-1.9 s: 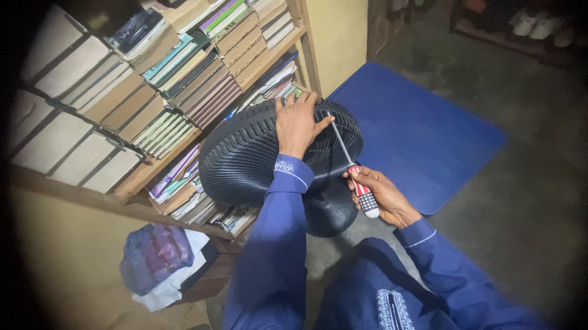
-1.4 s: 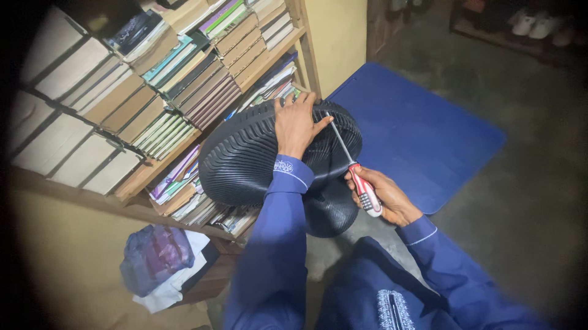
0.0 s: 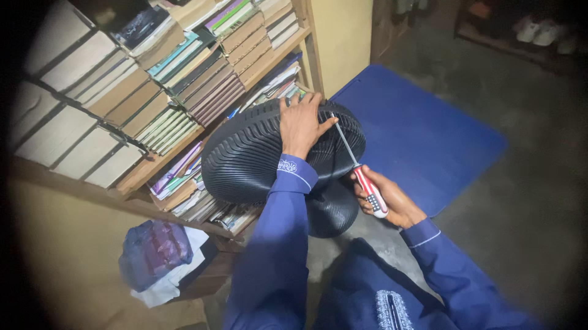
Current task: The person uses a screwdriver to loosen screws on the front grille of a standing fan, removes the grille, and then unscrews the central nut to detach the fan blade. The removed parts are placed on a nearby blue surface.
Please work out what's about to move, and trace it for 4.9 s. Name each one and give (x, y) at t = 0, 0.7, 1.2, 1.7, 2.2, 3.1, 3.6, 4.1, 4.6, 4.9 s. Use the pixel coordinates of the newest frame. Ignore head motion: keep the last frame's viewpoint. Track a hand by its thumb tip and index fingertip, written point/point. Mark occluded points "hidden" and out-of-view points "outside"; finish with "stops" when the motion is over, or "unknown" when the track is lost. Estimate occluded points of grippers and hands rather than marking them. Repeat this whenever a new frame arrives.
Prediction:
screwdriver with flag-pattern handle: (359, 172) (357, 173) (359, 173) (360, 174) (377, 165) (358, 119) (362, 119) (383, 122) (356, 121) (324, 125)
round black front fan grille: (280, 168) (281, 167) (282, 167) (281, 168) (282, 167) (289, 163) (291, 164) (299, 164) (291, 165) (287, 163)
left hand: (336, 119)/(318, 100) (337, 120)/(320, 100) (337, 120)/(321, 105) (338, 121)/(320, 104) (339, 123)/(320, 99) (284, 157)/(254, 121) (241, 183)/(208, 170) (246, 188)/(218, 181) (261, 174)/(217, 154) (270, 166)/(232, 137)
right hand: (366, 168)/(351, 180) (363, 173)/(350, 179) (365, 171)/(352, 176) (358, 176)/(359, 175) (358, 172)/(362, 173) (337, 140)/(346, 104) (341, 140)/(351, 107) (360, 143)/(373, 110) (340, 145)/(346, 105) (322, 146)/(319, 103)

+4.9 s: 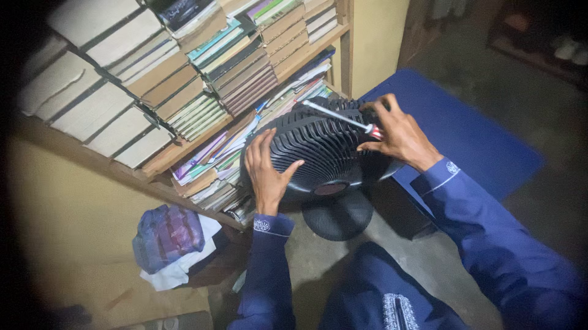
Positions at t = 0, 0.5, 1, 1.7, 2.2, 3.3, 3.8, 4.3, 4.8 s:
screwdriver with flag-pattern handle: (367, 129) (360, 120) (359, 119) (357, 120) (332, 137) (335, 131) (344, 144) (347, 149) (344, 159)
round black front fan grille: (324, 163) (324, 163) (324, 163) (322, 163) (322, 161) (329, 161) (334, 163) (340, 167) (344, 174)
black standing fan: (322, 138) (322, 139) (323, 138) (320, 137) (321, 134) (328, 132) (332, 132) (325, 143) (325, 143)
left hand: (305, 164)/(273, 131) (304, 162)/(273, 128) (306, 173)/(272, 129) (300, 167)/(273, 125) (297, 164)/(273, 125) (305, 162)/(284, 121) (309, 168)/(290, 130) (315, 176)/(292, 141) (329, 177)/(309, 144)
right hand: (362, 150)/(365, 106) (359, 148)/(361, 99) (357, 148)/(363, 103) (361, 141)/(357, 99) (338, 147)/(338, 116) (336, 139)/(347, 120) (343, 148)/(352, 127) (345, 154)/(352, 133) (341, 165)/(347, 141)

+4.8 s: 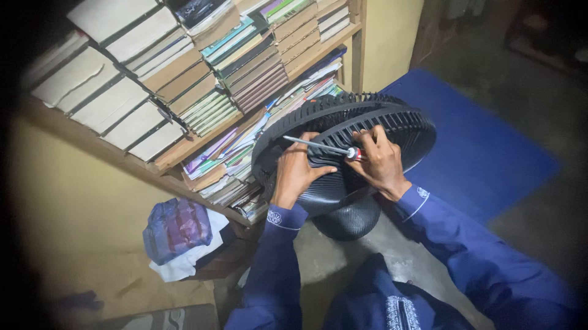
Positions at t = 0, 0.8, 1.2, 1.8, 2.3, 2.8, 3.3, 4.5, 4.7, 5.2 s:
screwdriver with flag-pattern handle: (351, 153) (362, 150) (387, 129) (426, 144) (467, 147) (468, 145) (490, 134) (584, 141) (537, 148) (508, 166)
round black front fan grille: (351, 168) (348, 166) (361, 169) (391, 175) (425, 182) (436, 178) (445, 178) (532, 164) (556, 145) (511, 105)
left hand: (335, 170)/(316, 137) (331, 173)/(311, 148) (342, 180)/(323, 152) (357, 176)/(352, 166) (427, 205)/(419, 186) (448, 178)/(448, 152) (491, 180)/(483, 149) (500, 86)/(495, 82) (475, 92)/(466, 99) (432, 130)/(426, 136)
right hand: (348, 159)/(355, 135) (358, 160)/(357, 132) (371, 138)/(373, 116) (410, 152)/(427, 144) (447, 152)/(467, 147) (438, 149)/(479, 137) (484, 144)/(512, 133) (573, 138)/(587, 137) (523, 142)/(526, 141) (495, 162)/(503, 172)

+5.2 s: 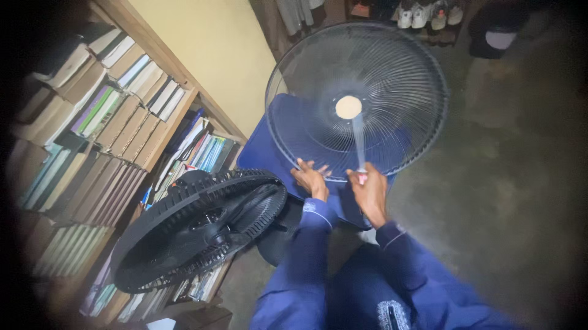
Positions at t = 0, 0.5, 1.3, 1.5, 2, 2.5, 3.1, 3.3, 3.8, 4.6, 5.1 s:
screwdriver with flag-pattern handle: (361, 170) (362, 189) (379, 179) (376, 188) (381, 175) (362, 190) (351, 188) (338, 191) (251, 187) (202, 179) (232, 187)
round black front fan grille: (353, 105) (340, 125) (339, 140) stops
left hand: (299, 159)/(302, 163) (317, 178)/(319, 184) (336, 173)/(332, 173) (337, 174)/(328, 177) (352, 195)/(320, 182) (344, 207)/(343, 203) (326, 218)/(326, 201) (303, 213)/(301, 204) (166, 238)/(165, 234) (120, 262)/(115, 246) (197, 245)/(186, 233)
right hand: (349, 172)/(361, 175) (368, 174)/(379, 175) (372, 171)/(393, 165) (370, 175)/(395, 168) (371, 179)/(383, 175) (363, 197)/(366, 191) (351, 195)/(350, 192) (336, 195)/(333, 194) (240, 197)/(237, 177) (218, 187)/(198, 175) (219, 183)/(222, 173)

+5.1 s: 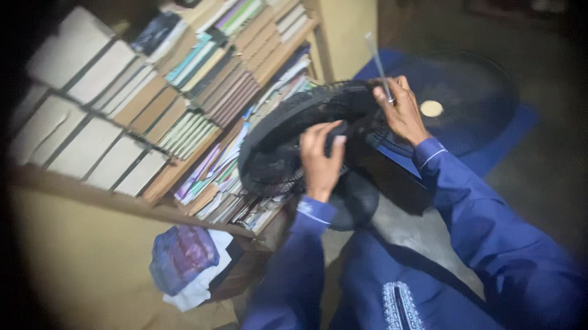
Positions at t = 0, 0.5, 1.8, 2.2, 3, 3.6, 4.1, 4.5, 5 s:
screwdriver with flag-pattern handle: (388, 94) (457, 116) (450, 119) (441, 122) (433, 120) stops
left hand: (341, 139)/(335, 125) (419, 134)/(421, 132) (425, 103)/(427, 107) (432, 98)/(426, 104) (420, 103)/(424, 102) (407, 125)/(413, 113) (334, 161)/(339, 147) (305, 170)/(307, 170) (306, 155)/(304, 152)
right hand: (374, 89)/(373, 83) (477, 99)/(461, 97) (514, 110)/(508, 111) (477, 126)/(477, 122) (497, 98)/(478, 103) (476, 93)/(443, 97) (386, 130)/(367, 137) (330, 162)/(327, 163) (319, 157)/(313, 168)

